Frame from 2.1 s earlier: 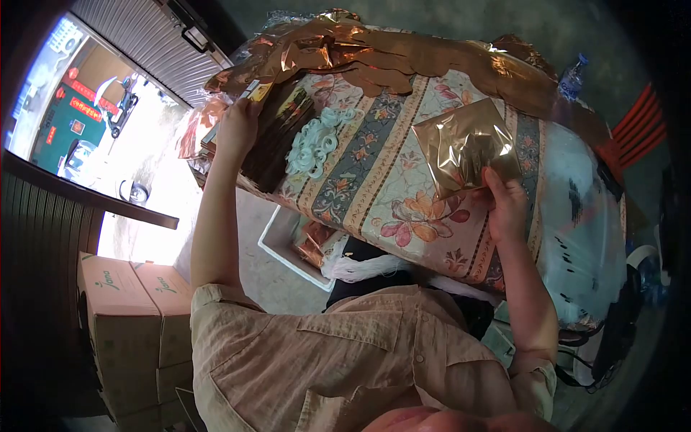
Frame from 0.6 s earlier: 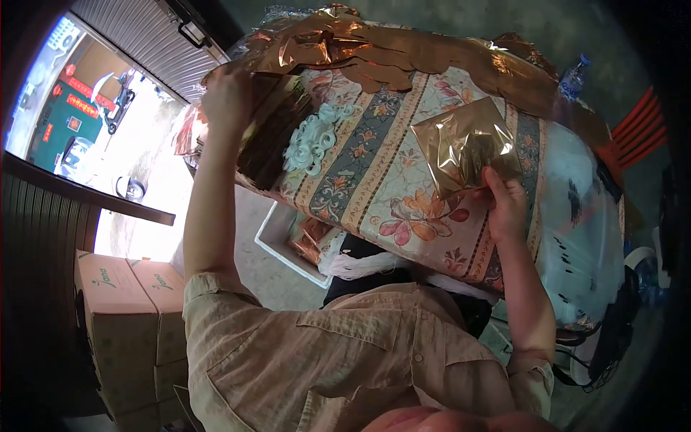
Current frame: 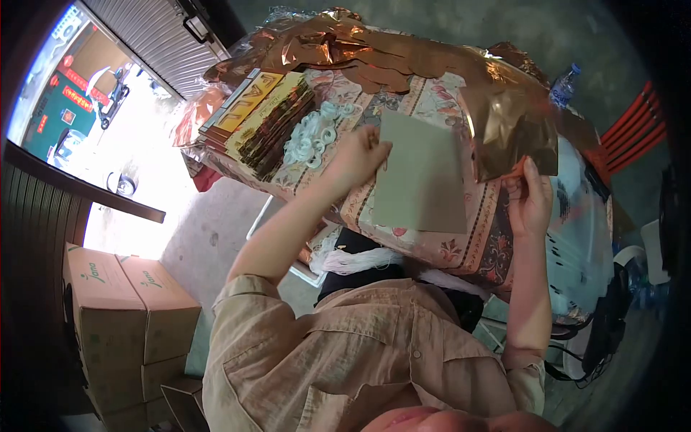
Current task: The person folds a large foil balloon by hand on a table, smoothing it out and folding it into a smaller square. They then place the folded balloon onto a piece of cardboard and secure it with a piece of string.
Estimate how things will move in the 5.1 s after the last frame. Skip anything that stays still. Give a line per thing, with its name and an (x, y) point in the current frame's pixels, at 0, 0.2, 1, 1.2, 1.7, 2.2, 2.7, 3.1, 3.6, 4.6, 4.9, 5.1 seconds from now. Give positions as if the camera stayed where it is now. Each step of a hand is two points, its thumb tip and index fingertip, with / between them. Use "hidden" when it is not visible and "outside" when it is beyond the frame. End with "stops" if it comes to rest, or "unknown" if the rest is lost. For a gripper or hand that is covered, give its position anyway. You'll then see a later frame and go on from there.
copper-gold foil balloon: (510, 132) (506, 147) (513, 159) (509, 161) (508, 162) (512, 165) (512, 167) (504, 165) (492, 166) (462, 194) (461, 196) (466, 198)
printed cardboard card with grey back: (421, 173) (418, 180) (450, 194) stops
small coil of white string: hidden hidden (378, 91) (408, 142) (434, 151) (422, 157) (433, 179) (429, 174) (427, 175) hidden hidden hidden
left hand: (388, 141)/(379, 137) (379, 146)/(365, 143) (382, 83)/(372, 91) (409, 127)/(403, 133) (437, 155)/(429, 148) (409, 153)/(422, 154) (416, 182)/(428, 176) (430, 181)/(425, 168) (390, 209)/(395, 189) (401, 217)/(412, 202) (431, 200)/(439, 183) (456, 209)/(466, 190)
right hand: (533, 161)/(524, 159) (533, 174)/(523, 174) (536, 186)/(529, 183) (533, 186)/(526, 184) (533, 190)/(524, 188) (533, 194)/(527, 194) (534, 196)/(527, 193) (528, 193)/(522, 192) (524, 173)/(517, 172) (484, 188)/(489, 194) (481, 192)/(485, 196) (480, 192)/(482, 196)

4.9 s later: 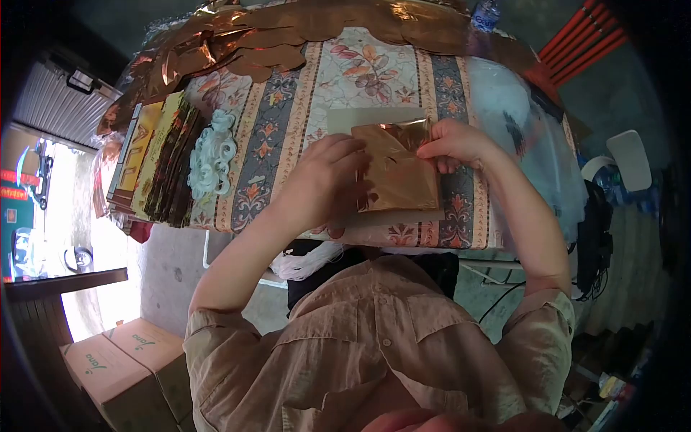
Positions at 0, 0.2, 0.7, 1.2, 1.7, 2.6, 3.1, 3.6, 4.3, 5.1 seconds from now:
left hand: (361, 187)/(364, 165) (393, 187)/(398, 162) (393, 187)/(402, 157) (388, 189)/(398, 155) (357, 179)/(375, 134) (359, 196)/(370, 140) (395, 199)/(410, 165) stops
right hand: (418, 154)/(424, 157) (417, 155)/(421, 157) (431, 161)/(433, 128) (418, 203)/(424, 130) (416, 207)/(422, 130) (416, 209)/(422, 131) (423, 184)/(425, 122) (421, 131)/(423, 124) (415, 129)/(422, 128) (426, 182)/(427, 123)

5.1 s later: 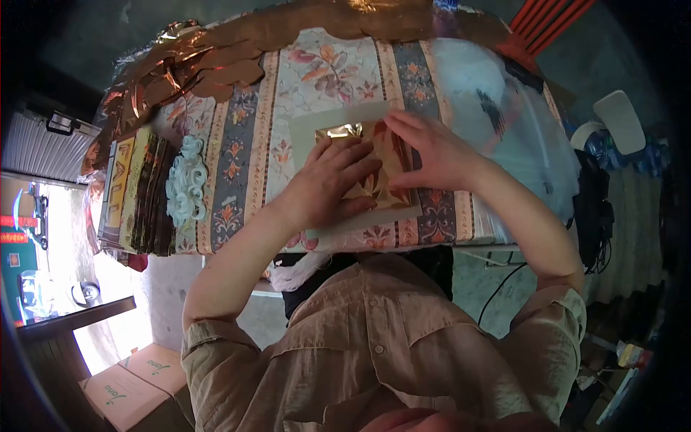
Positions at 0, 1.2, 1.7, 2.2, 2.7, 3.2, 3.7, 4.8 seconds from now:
copper-gold foil balloon: (373, 167) (363, 160) (381, 154) (437, 157) (372, 161) (361, 163) (347, 171) (335, 119)
left hand: (366, 202)/(377, 163) (330, 143)/(316, 143) (362, 125)/(355, 122) (431, 227)/(439, 213) (379, 255)/(386, 243) (353, 257)/(354, 231) (286, 175)/(297, 168) (297, 120)/(286, 122)
right hand: (397, 178)/(390, 116) (399, 206)/(391, 120) (421, 189)/(424, 118) (468, 122)/(430, 128) (410, 153)/(395, 134) (388, 141)/(377, 133) (382, 148)/(369, 148) (375, 100)/(368, 95)

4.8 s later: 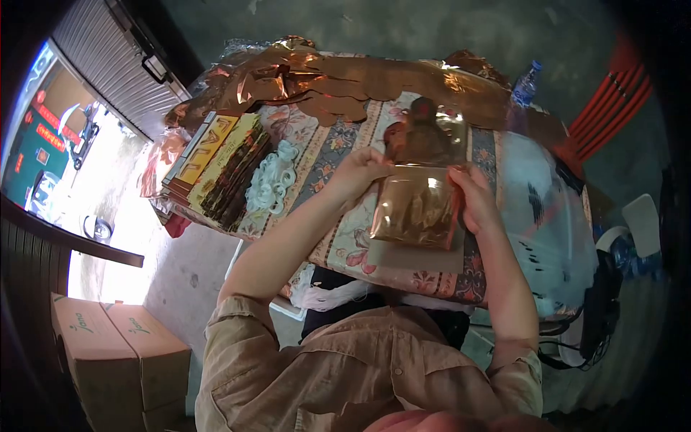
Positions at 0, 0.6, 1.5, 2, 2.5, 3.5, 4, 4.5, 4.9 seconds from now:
copper-gold foil balloon: (420, 176) (423, 183) (419, 177) (420, 181) (419, 179) (421, 186) (423, 183) (420, 190) (409, 197)
left hand: (391, 166)/(383, 164) (397, 172)/(389, 167) (391, 163)/(385, 159) (391, 171)/(385, 169) (391, 170)/(387, 168) (394, 177)/(394, 170) (383, 174)/(393, 169) (387, 179)/(385, 176) (378, 187)/(379, 183)
right hand: (453, 171)/(448, 165) (457, 177)/(452, 167) (461, 174)/(450, 171) (455, 179)/(446, 174) (454, 176)/(447, 177) (453, 183)/(447, 181) (453, 182)/(450, 184) (450, 187)/(449, 188) (442, 192)/(436, 186)

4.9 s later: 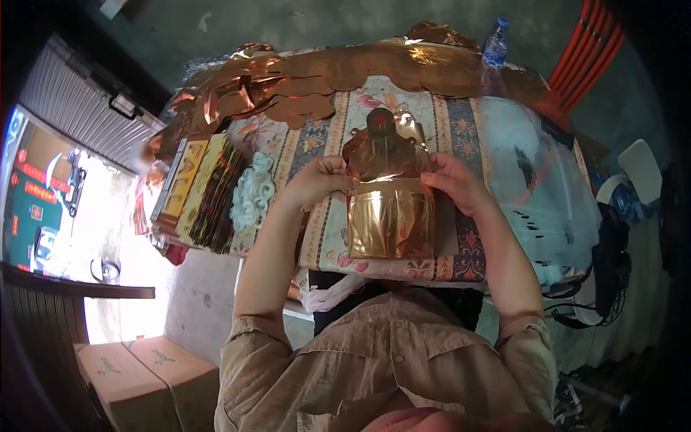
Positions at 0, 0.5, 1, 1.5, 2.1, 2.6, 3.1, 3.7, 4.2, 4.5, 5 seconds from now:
copper-gold foil balloon: (389, 187) (373, 217) (373, 218) (374, 216) (374, 228) (376, 247) (383, 248) (381, 248) (373, 250) (371, 253) (367, 257)
left hand: (355, 182)/(356, 178) (337, 219)/(335, 220) (333, 212)/(334, 212) (332, 214)/(327, 212) (332, 216)/(326, 211) (325, 231)/(342, 218) (362, 276)/(368, 249) (358, 276)/(363, 253) (357, 276)/(361, 254) (321, 257)/(328, 246) (330, 259)/(349, 243)
right hand: (422, 175)/(416, 170) (401, 203)/(396, 198) (400, 204)/(398, 202) (401, 203)/(397, 197) (402, 204)/(399, 201) (408, 209)/(402, 208) (409, 215)/(408, 214) (392, 223)/(382, 198) unknown

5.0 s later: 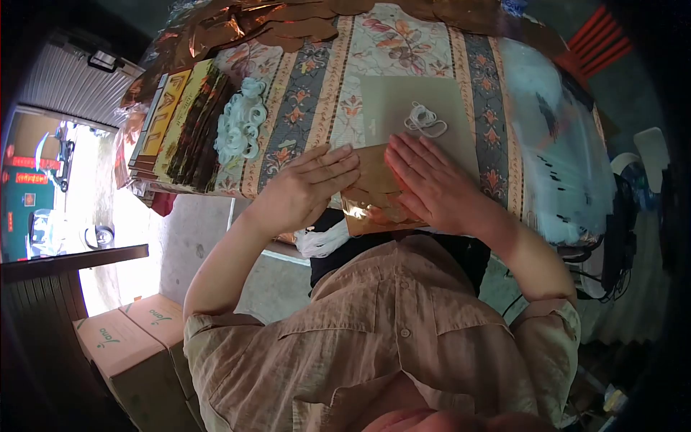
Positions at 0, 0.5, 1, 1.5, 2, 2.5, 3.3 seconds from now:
copper-gold foil balloon: (377, 189) (382, 204) (395, 196) (408, 96) (420, 89) (428, 105) (446, 130)
left hand: (332, 191)/(355, 171) (349, 206)/(362, 189) (345, 208)/(360, 194) (376, 131)/(382, 132) (389, 126)/(400, 130) (380, 175)/(385, 155) (424, 159)/(432, 128)
right hand: (405, 194)/(393, 148) (405, 206)/(390, 160) (490, 144)/(449, 122) (447, 139)/(434, 128) (459, 109)/(450, 118) (465, 94)/(468, 106) (470, 129)/(474, 138)

